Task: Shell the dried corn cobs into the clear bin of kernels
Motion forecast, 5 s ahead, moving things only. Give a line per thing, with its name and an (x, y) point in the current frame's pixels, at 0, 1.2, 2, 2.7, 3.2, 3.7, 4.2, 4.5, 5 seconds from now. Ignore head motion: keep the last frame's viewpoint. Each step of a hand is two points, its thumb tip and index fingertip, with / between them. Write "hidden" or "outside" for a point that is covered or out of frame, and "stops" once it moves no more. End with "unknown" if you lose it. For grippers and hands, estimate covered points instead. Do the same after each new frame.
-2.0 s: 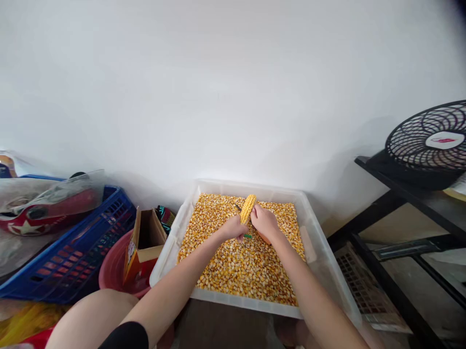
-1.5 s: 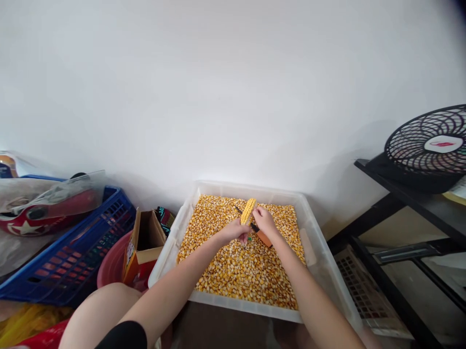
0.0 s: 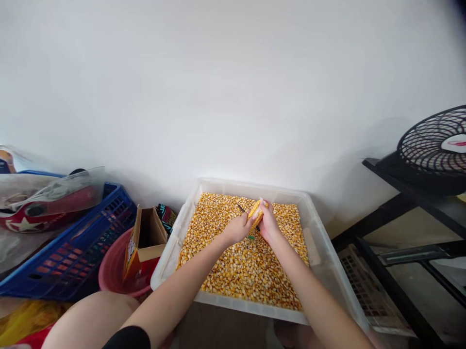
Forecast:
left hand: (256, 218)/(252, 221) (251, 210)/(254, 213) (251, 212)/(254, 211) (251, 214)/(257, 218) (248, 211)/(260, 222) (250, 208)/(255, 215) (246, 207)/(254, 217) (257, 213)/(256, 211) (248, 208)/(252, 207)
right hand: (262, 201)/(263, 202) (262, 199)/(255, 202) (259, 201)/(256, 205) (259, 201)/(256, 205) (271, 196)/(258, 200) (262, 200)/(256, 204) (253, 205)/(253, 200) (256, 203)/(257, 200) (258, 202)/(256, 199)

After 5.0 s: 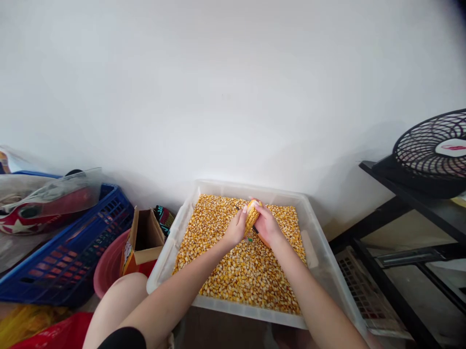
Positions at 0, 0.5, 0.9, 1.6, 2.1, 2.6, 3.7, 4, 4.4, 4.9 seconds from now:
dried yellow corn cob: (250, 216) (251, 216) (252, 219) (251, 220) (250, 220) (252, 226) (252, 217) (247, 219) stops
left hand: (247, 210)/(251, 209) (252, 212)/(251, 209) (253, 216)/(255, 216) (250, 213)/(254, 215) (247, 210)/(255, 215) (252, 214)/(259, 216) (260, 225)/(252, 217) (256, 229)/(252, 225) (255, 229)/(252, 225) (253, 230)/(252, 220)

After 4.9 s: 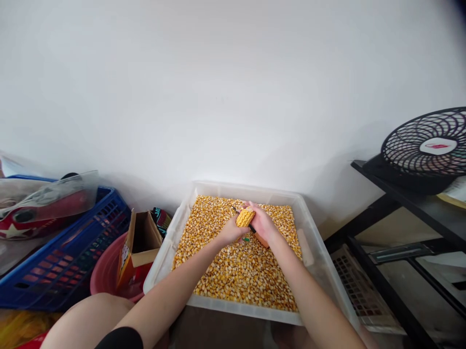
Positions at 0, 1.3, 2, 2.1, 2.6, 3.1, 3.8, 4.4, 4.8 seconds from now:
left hand: (249, 231)/(248, 220) (252, 231)/(249, 221) (252, 229)/(250, 223) (252, 229)/(250, 223) (253, 228)/(250, 224) (251, 231)/(249, 229) stops

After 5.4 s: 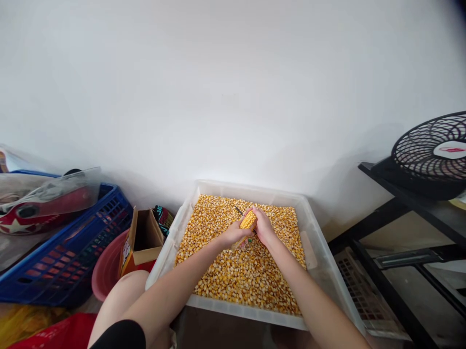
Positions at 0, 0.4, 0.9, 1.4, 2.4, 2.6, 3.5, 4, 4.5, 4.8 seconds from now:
left hand: (253, 234)/(253, 230) (253, 233)/(253, 228) (253, 234)/(253, 228) (249, 231)/(249, 216) (245, 229)/(246, 212) (245, 231)/(246, 213) (244, 232)/(248, 216) (247, 233)/(249, 221) (248, 233)/(248, 219) (246, 231)/(246, 227)

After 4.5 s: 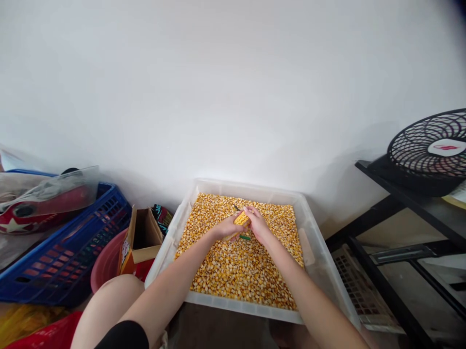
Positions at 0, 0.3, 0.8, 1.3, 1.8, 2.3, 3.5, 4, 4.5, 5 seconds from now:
left hand: (246, 231)/(246, 217) (245, 229)/(245, 225) (245, 229)/(241, 230) (246, 229)/(245, 228) (245, 230)/(242, 231) (244, 231)/(242, 233) (252, 220)/(251, 218) (252, 225)/(250, 219) (251, 221)/(249, 220) (250, 219)/(249, 221)
right hand: (245, 209)/(245, 208) (246, 209)/(244, 207) (245, 211)/(242, 208) (242, 214)/(242, 210) (240, 217)/(242, 211) (239, 218)/(242, 209) (250, 208)/(251, 208) (244, 211)/(246, 211) (256, 204)/(257, 205) (256, 204)/(257, 206)

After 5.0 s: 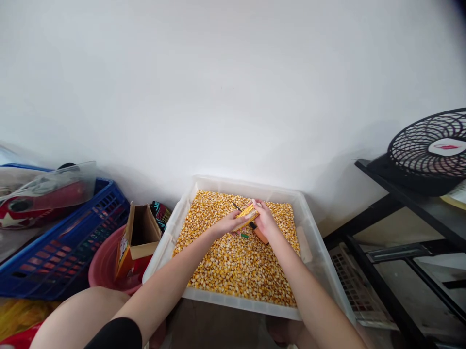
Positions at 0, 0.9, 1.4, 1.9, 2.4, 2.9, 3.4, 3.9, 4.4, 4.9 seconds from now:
dried yellow corn cob: (246, 214) (245, 214) (251, 212) (252, 210) (252, 209) (255, 208) (257, 213) (237, 204) (230, 214) (231, 214)
right hand: (255, 201)/(255, 204) (252, 201)/(253, 202) (263, 197)/(262, 199) (265, 197)/(264, 198) (265, 198)/(265, 198) (266, 201)/(266, 198) unknown

